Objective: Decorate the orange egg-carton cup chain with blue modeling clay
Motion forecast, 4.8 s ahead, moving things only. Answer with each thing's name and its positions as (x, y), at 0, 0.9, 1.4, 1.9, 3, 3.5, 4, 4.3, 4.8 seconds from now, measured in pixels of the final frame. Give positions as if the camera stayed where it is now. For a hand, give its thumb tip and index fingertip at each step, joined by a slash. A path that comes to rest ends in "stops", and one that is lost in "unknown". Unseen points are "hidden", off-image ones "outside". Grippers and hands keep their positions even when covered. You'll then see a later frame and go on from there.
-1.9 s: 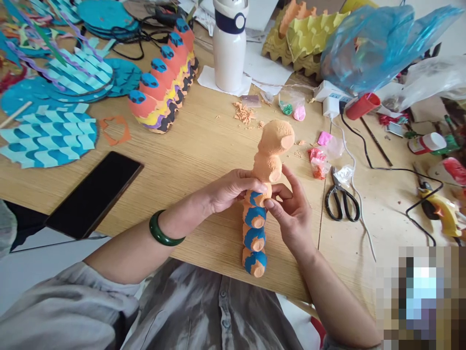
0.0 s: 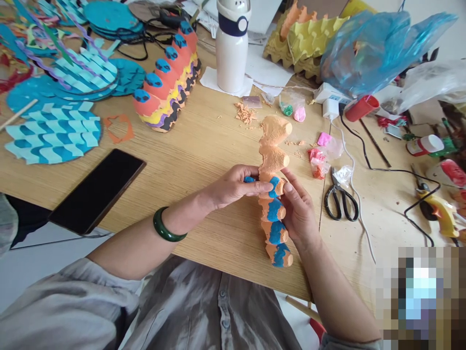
orange egg-carton cup chain: (274, 193) (267, 195) (254, 201) (244, 206) stops
blue modeling clay lump: (250, 180) (249, 185) (241, 173) (233, 163) (274, 180) (274, 182) (273, 185) stops
left hand: (277, 187)/(277, 188) (274, 177)/(264, 184) (261, 167)/(252, 177) (248, 151)/(254, 154) (276, 185)/(283, 159) (277, 189)/(285, 151) (279, 183)/(284, 175) (278, 177)/(280, 172) (277, 177)/(279, 176)
right hand: (283, 181)/(278, 165) (273, 186)/(274, 168) (265, 190)/(263, 180) (266, 188)/(261, 184) (280, 188)/(283, 179) (278, 189)/(276, 185) (278, 190)/(277, 190) (276, 190)/(274, 184) (272, 192)/(274, 183)

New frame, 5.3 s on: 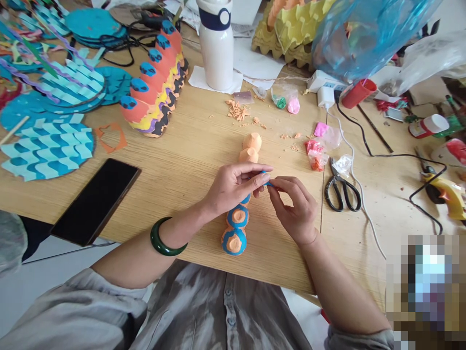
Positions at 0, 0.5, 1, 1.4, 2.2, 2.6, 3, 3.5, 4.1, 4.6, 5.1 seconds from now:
orange egg-carton cup chain: (241, 205) (241, 205) (241, 205) (241, 205) (258, 188) (260, 192) (259, 192) (256, 189) (263, 193) (260, 197) (265, 191)
blue modeling clay lump: (266, 180) (256, 162) (237, 157) (239, 165) (242, 180) (244, 183) (245, 185) (246, 186) (247, 186) (247, 180) (249, 182)
left hand: (274, 178)/(274, 171) (262, 161)/(269, 152) (242, 150)/(247, 156) (224, 162)/(234, 162) (265, 167)/(259, 178) (263, 172)/(261, 182) (265, 170)/(260, 182) (261, 172)/(255, 176) (264, 179)/(256, 186) (269, 190)/(261, 190) (268, 167)/(258, 187)
right hand: (271, 188)/(267, 186) (280, 178)/(273, 176) (274, 175)/(264, 179) (269, 178)/(265, 170) (274, 183)/(269, 168) (275, 182)/(265, 173) (274, 187)/(262, 172) (276, 173)/(267, 175) (272, 177)/(268, 192) (268, 179)/(264, 194) (274, 176)/(267, 188)

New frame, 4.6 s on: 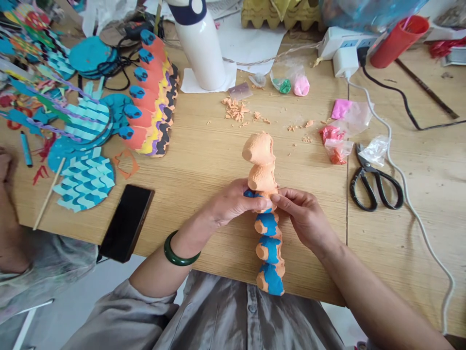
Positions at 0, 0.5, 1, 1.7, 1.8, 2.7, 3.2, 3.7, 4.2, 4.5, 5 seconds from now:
orange egg-carton cup chain: (266, 212) (269, 207) (281, 202) (281, 203) (281, 202) (274, 206) (271, 207) (271, 211) (271, 210) (270, 210) (269, 215)
left hand: (274, 204)/(268, 201) (268, 181)/(262, 200) (263, 191)/(272, 193) (274, 202)/(269, 209) (273, 198)/(269, 208) (269, 198)/(267, 205) (270, 194)/(263, 202) (276, 199)/(266, 205) (273, 202)/(266, 204) (271, 195)/(267, 203) (274, 210)/(270, 206)
right hand: (271, 194)/(270, 208) (277, 190)/(272, 202) (288, 182)/(275, 190) (288, 187)/(285, 196) (288, 186)/(284, 197) (280, 191)/(278, 204) (278, 192)/(276, 204) (272, 195)/(273, 208) (273, 194)/(273, 207) (273, 194)/(272, 206) (270, 198)/(269, 211)

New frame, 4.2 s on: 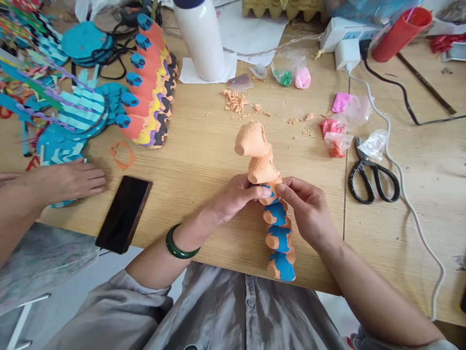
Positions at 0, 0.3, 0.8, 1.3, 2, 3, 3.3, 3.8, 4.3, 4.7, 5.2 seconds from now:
orange egg-carton cup chain: (271, 201) (269, 201) (269, 206) (271, 201) (271, 202) (265, 200) (256, 199) (236, 216) stops
blue modeling clay lump: hidden hidden hidden hidden hidden (235, 170) (230, 166) (234, 177) (257, 197) (270, 184) (270, 189)
left hand: (273, 192)/(266, 195) (271, 186)/(266, 194) (274, 201)/(269, 197) (273, 187)/(270, 189) (270, 181)/(265, 189) (258, 163)/(255, 170) (251, 162)/(243, 169) (240, 169)/(254, 136) (255, 181)/(274, 155) (270, 188)/(277, 175) (272, 191)/(277, 180)
right hand: (273, 184)/(273, 197) (273, 184)/(272, 197) (270, 188)/(269, 201) (275, 183)/(273, 196) (270, 181)/(270, 187) (277, 180)/(270, 174) (275, 182)/(266, 178) (281, 188)/(272, 178) (267, 198)/(262, 200) (276, 191)/(273, 182) (277, 191)/(274, 193)

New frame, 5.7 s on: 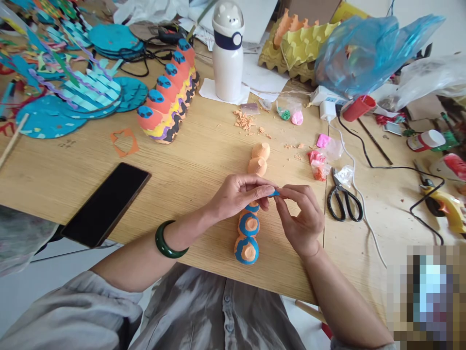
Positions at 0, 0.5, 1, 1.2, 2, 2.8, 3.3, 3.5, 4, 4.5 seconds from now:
orange egg-carton cup chain: (251, 207) (251, 207) (251, 207) (251, 207) (261, 198) (269, 195) (269, 193) (271, 192) (274, 201) (275, 202)
blue modeling clay lump: (274, 193) (269, 189) (244, 163) (242, 167) (237, 179) (245, 182) hidden hidden hidden hidden
left hand: (275, 188)/(278, 191) (276, 193)/(279, 188) (254, 162)/(256, 156) (250, 160)/(254, 161) (245, 172)/(252, 168) (263, 170)/(257, 179) (265, 170)/(260, 179) (265, 168)/(259, 179) (268, 177)/(260, 191) (271, 179)/(260, 193)
right hand: (278, 196)/(276, 194) (278, 197)/(275, 197) (277, 186)/(274, 184) (273, 189)/(270, 185) (278, 193)/(277, 179) (276, 199)/(271, 181) (276, 203)/(268, 180) (282, 196)/(275, 178) (274, 191)/(267, 200) (269, 202)/(267, 200)

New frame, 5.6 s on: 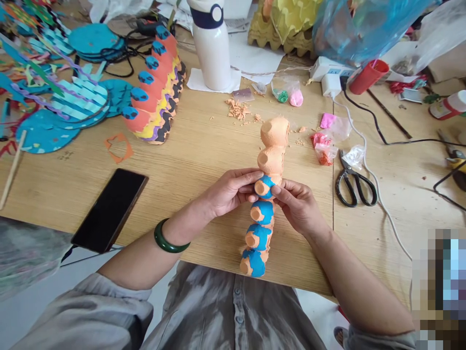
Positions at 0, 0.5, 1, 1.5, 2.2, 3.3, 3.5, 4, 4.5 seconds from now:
left hand: (267, 170)/(260, 185) (263, 164)/(249, 183) (266, 167)/(262, 180) (269, 171)/(267, 178) (272, 175)/(270, 179) (276, 180)/(275, 182) (275, 180)/(275, 182) (273, 176)/(269, 182) (272, 179)/(275, 184)
right hand: (270, 187)/(270, 198) (265, 193)/(263, 188) (268, 186)/(265, 190) (274, 178)/(265, 188) (273, 186)/(265, 194) (274, 181)/(271, 197) (281, 174)/(271, 192) (274, 187)/(267, 196) (271, 189)/(267, 195)

